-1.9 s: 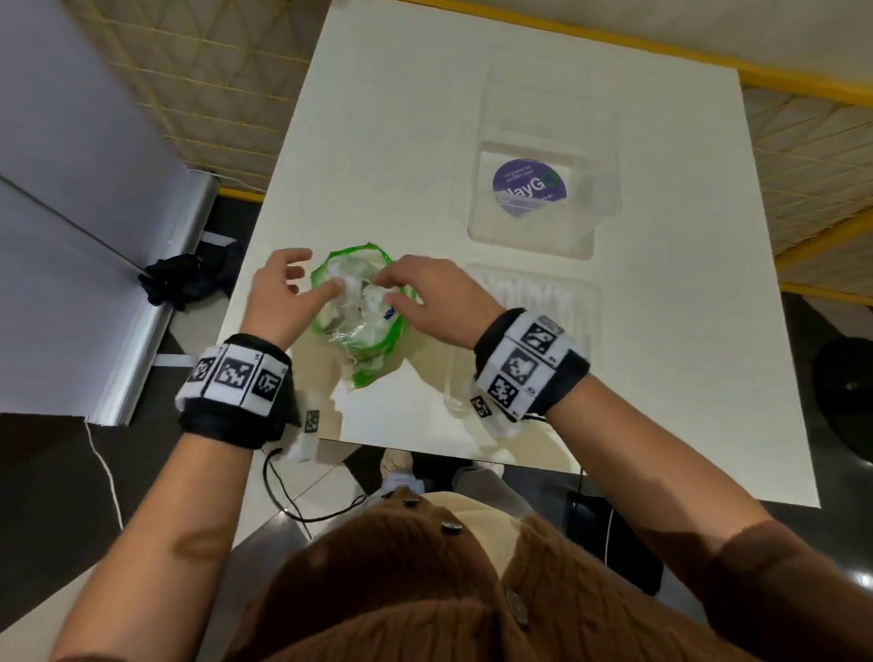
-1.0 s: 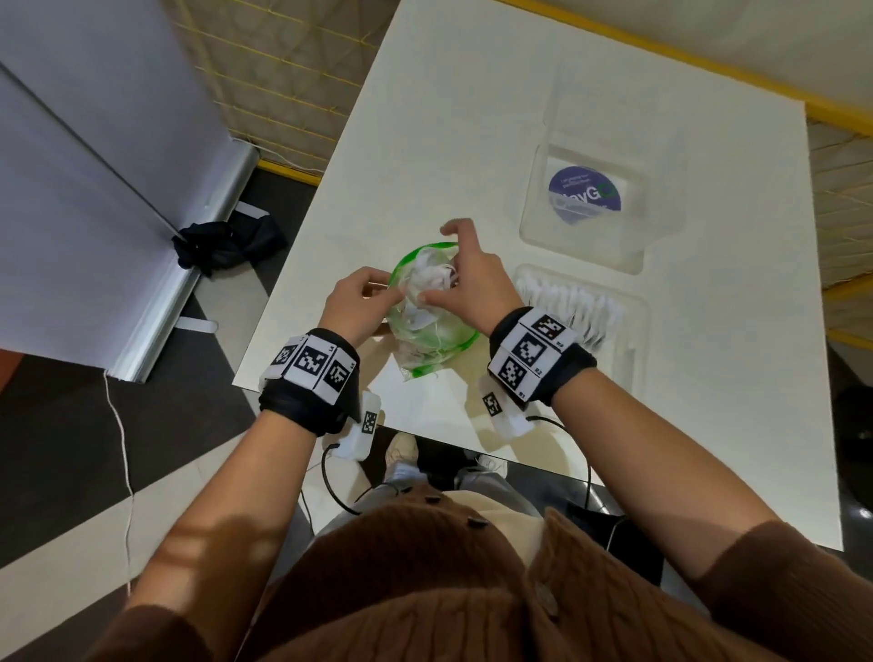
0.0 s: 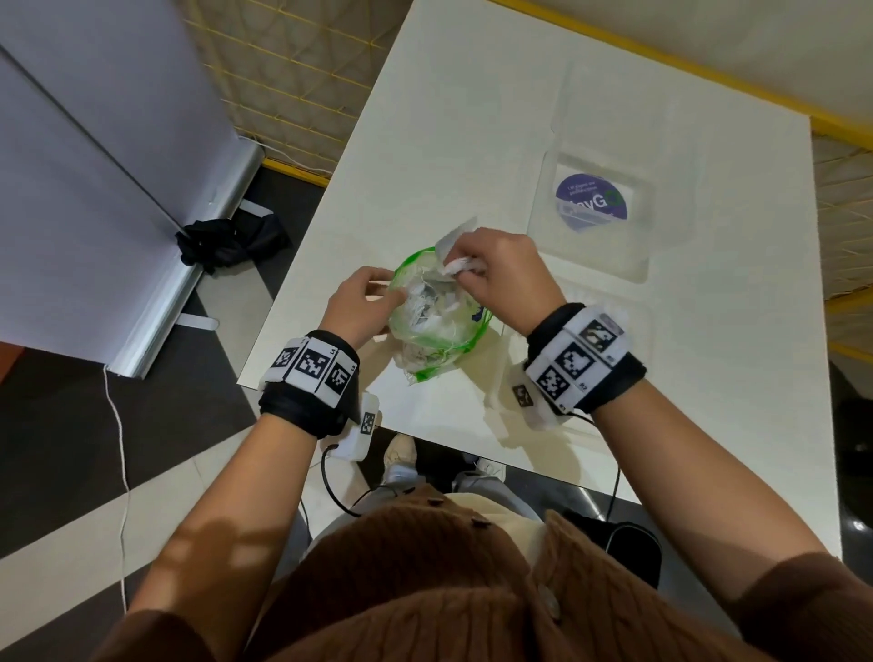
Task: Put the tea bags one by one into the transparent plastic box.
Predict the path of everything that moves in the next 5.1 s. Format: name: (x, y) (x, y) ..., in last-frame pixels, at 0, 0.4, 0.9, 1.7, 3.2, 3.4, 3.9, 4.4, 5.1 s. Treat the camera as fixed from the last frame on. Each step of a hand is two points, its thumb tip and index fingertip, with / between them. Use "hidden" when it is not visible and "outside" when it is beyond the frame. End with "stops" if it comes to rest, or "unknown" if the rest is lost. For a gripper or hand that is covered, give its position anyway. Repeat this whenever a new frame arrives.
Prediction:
white tea bag: (457, 252) (502, 266) (599, 307) (683, 339) (680, 330) (676, 324) (709, 329) (701, 326) (690, 322)
left hand: (401, 286)/(395, 277) (424, 176)/(473, 213) (589, 280)/(590, 263) (687, 329)/(704, 326) (690, 327)/(659, 284) (701, 342)/(664, 290) (714, 331)/(723, 306) (758, 327)/(759, 315) (723, 315)/(733, 301)
right hand: (463, 271)/(450, 266) (503, 279)/(502, 260) (618, 311)/(613, 280) (713, 328)/(725, 310) (718, 320)/(726, 292) (712, 317)/(716, 298) (718, 332)/(730, 278) (689, 331)/(676, 335) (677, 330)/(668, 339)

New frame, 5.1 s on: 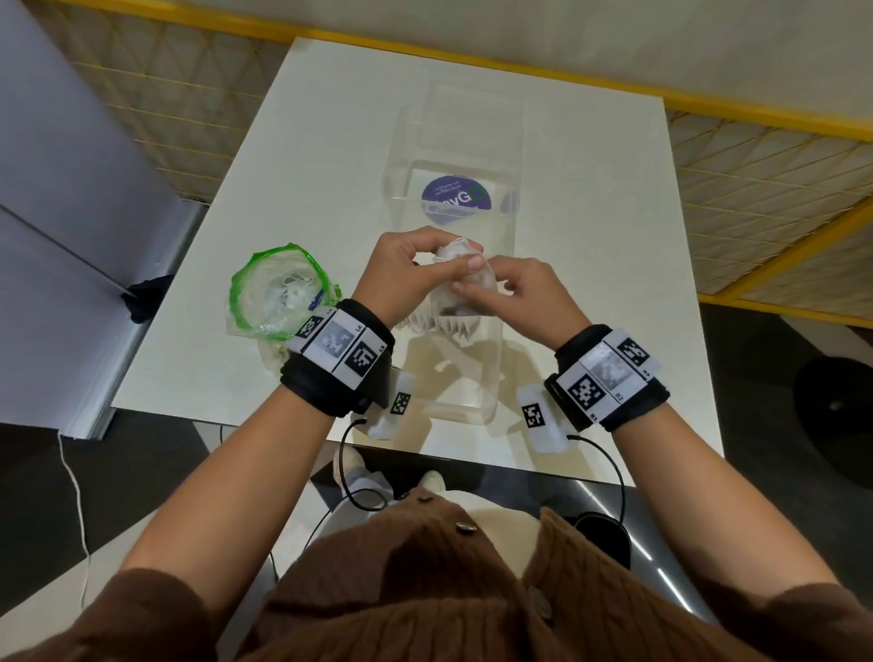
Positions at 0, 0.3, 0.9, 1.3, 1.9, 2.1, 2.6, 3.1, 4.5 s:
white tea bag: (461, 273) (457, 271) (467, 272) (471, 281) (475, 279) (462, 286) (489, 280) (484, 277) (417, 287)
left hand: (478, 260)/(480, 245) (477, 254)/(475, 243) (473, 231)/(460, 241) (451, 270)/(459, 261) (459, 268)/(474, 239) (458, 272)/(468, 232) (493, 300)/(463, 248) (481, 289)/(490, 268) (421, 293)/(427, 278)
right hand: (457, 283)/(461, 294) (463, 277)/(463, 294) (478, 287)/(492, 289) (490, 275)/(502, 232) (489, 311)/(479, 284) (480, 300)/(483, 244) (480, 296)/(483, 285) (504, 266)/(476, 246) (447, 282)/(439, 273)

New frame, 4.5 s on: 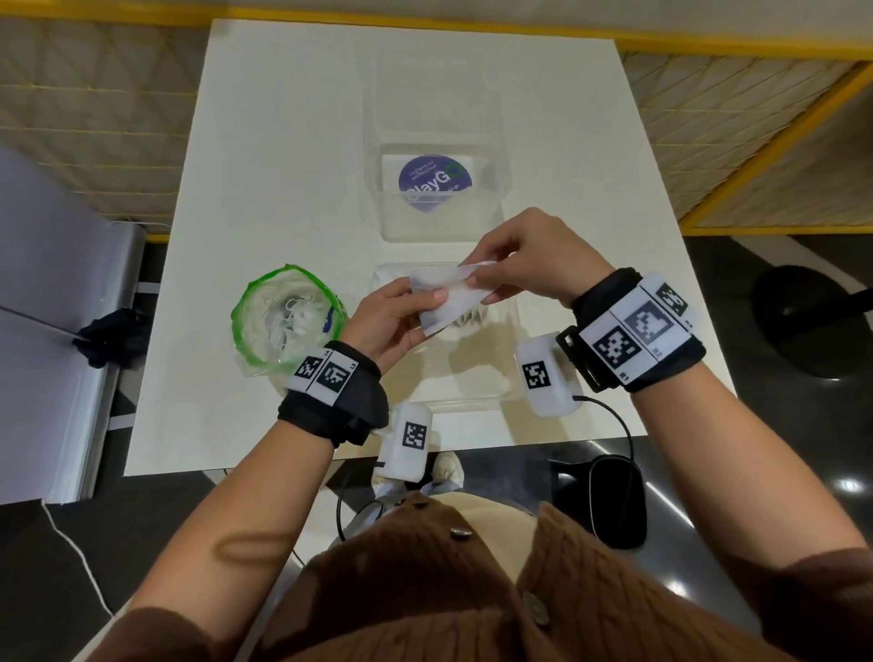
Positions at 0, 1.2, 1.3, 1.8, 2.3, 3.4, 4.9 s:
white tea bag: (449, 293) (491, 294) stops
left hand: (443, 295)/(445, 278) (433, 380)/(428, 349) (429, 399)/(428, 364) (409, 360)/(399, 331) (381, 367)/(388, 320) (380, 365)/(387, 330) (382, 364)/(385, 332)
right hand: (474, 280)/(462, 272) (497, 276)/(501, 281) (486, 287)/(496, 273) (490, 318)/(503, 260) (458, 353)/(475, 349) (453, 334)/(467, 343) (459, 330)/(463, 339)

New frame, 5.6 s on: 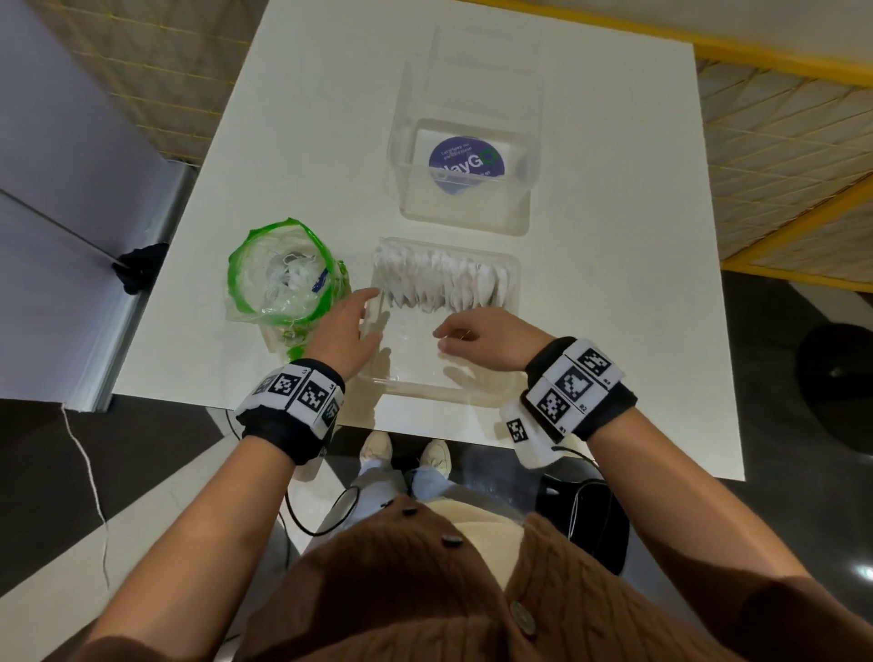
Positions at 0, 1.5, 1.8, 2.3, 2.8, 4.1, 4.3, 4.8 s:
bunch of white tea bags: hidden (272, 290) (279, 291) (267, 275) (230, 223) (249, 239) (269, 244) (344, 268)
left hand: (377, 332)/(377, 289) (245, 294)/(250, 253) (250, 293)/(248, 254) (243, 303)/(240, 257) (243, 294)/(234, 275) (254, 210)/(303, 218) (288, 214)/(321, 228) (366, 263)/(369, 245)
right hand: (439, 340)/(435, 333) (274, 293)/(283, 270) (283, 301)/(291, 297) (266, 282)/(262, 269) (238, 236)/(233, 217) (267, 259)/(256, 219) (294, 254)/(295, 236) (364, 250)/(365, 233)

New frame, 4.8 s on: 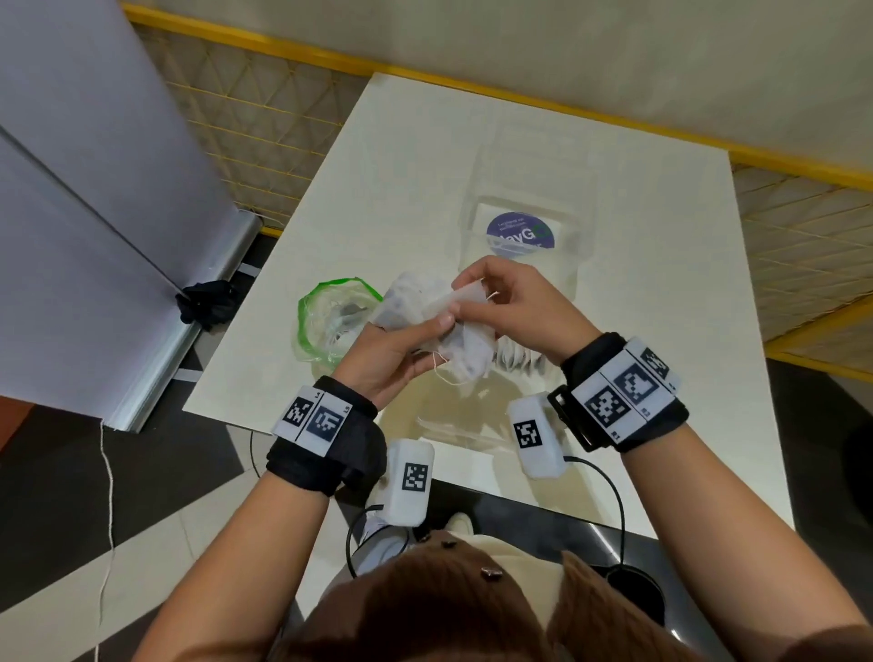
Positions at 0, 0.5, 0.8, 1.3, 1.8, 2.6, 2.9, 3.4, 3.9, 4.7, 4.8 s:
bunch of white tea bags: (428, 317) (421, 292) (410, 296) (395, 278) (395, 279) (434, 244) (444, 251) (458, 249) (464, 270) (431, 278) (426, 277)
left hand: (448, 314)/(450, 299) (430, 291)/(431, 279) (434, 304)/(441, 284) (387, 256)/(410, 263) (412, 274)/(369, 201) (458, 265)/(459, 267) (448, 253)/(456, 273) (477, 265)/(470, 279) (479, 284)/(483, 294) (445, 280)/(447, 288) (445, 287)/(448, 291)
right hand: (449, 303)/(451, 289) (481, 288)/(482, 293) (455, 287)/(452, 294) (443, 260)/(427, 253) (433, 297)/(427, 273) (452, 270)/(478, 250) (478, 292)/(505, 267) (473, 321)/(450, 294) (472, 350)/(451, 327) (491, 291)/(491, 269) (463, 296)/(462, 259)

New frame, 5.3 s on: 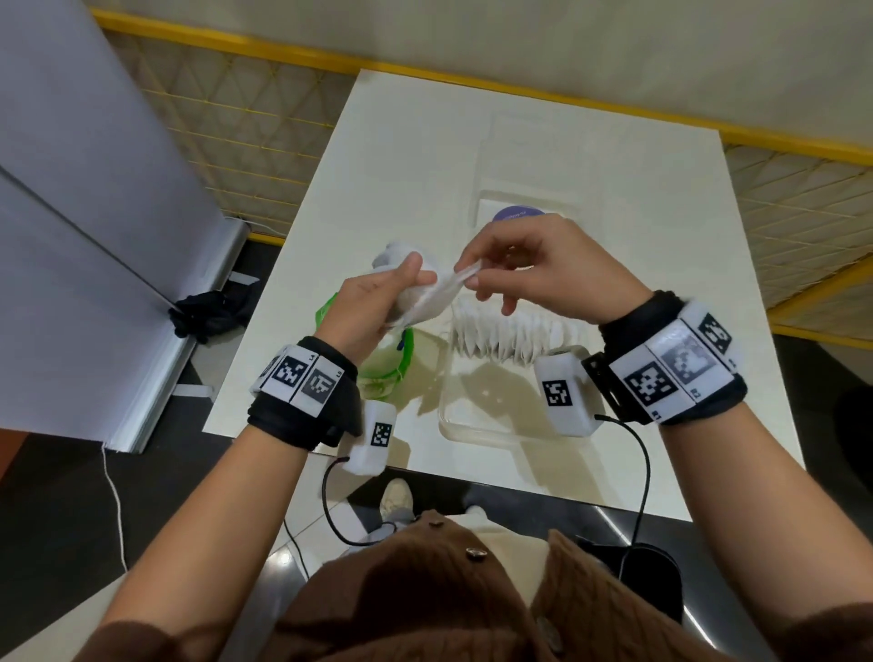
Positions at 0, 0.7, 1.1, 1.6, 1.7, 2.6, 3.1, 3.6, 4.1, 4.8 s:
bunch of white tea bags: (404, 273) (419, 305) (421, 274) (428, 260) (430, 266) (397, 271) (387, 273) (389, 273) (399, 277) (390, 285)
white tea bag: (441, 293) (423, 239) (436, 249) (442, 252) (444, 247) (471, 323) (452, 337) (448, 341) stops
left hand: (433, 249)/(441, 275) (415, 262)/(459, 277) (440, 277)/(448, 268) (446, 269)/(453, 253) (455, 267)/(458, 252) (404, 265)/(405, 254) (396, 272)/(398, 259) (398, 271)/(398, 258) (392, 268)/(402, 248) (398, 288)/(403, 262)
right hand: (468, 280)/(457, 273) (445, 236)/(432, 205) (470, 226)/(452, 227) (481, 233)/(456, 231) (488, 229)/(463, 225) (510, 315)/(497, 307) (469, 340)/(468, 334) (453, 339)/(450, 325) (469, 295)/(468, 291) (421, 278)/(425, 248)

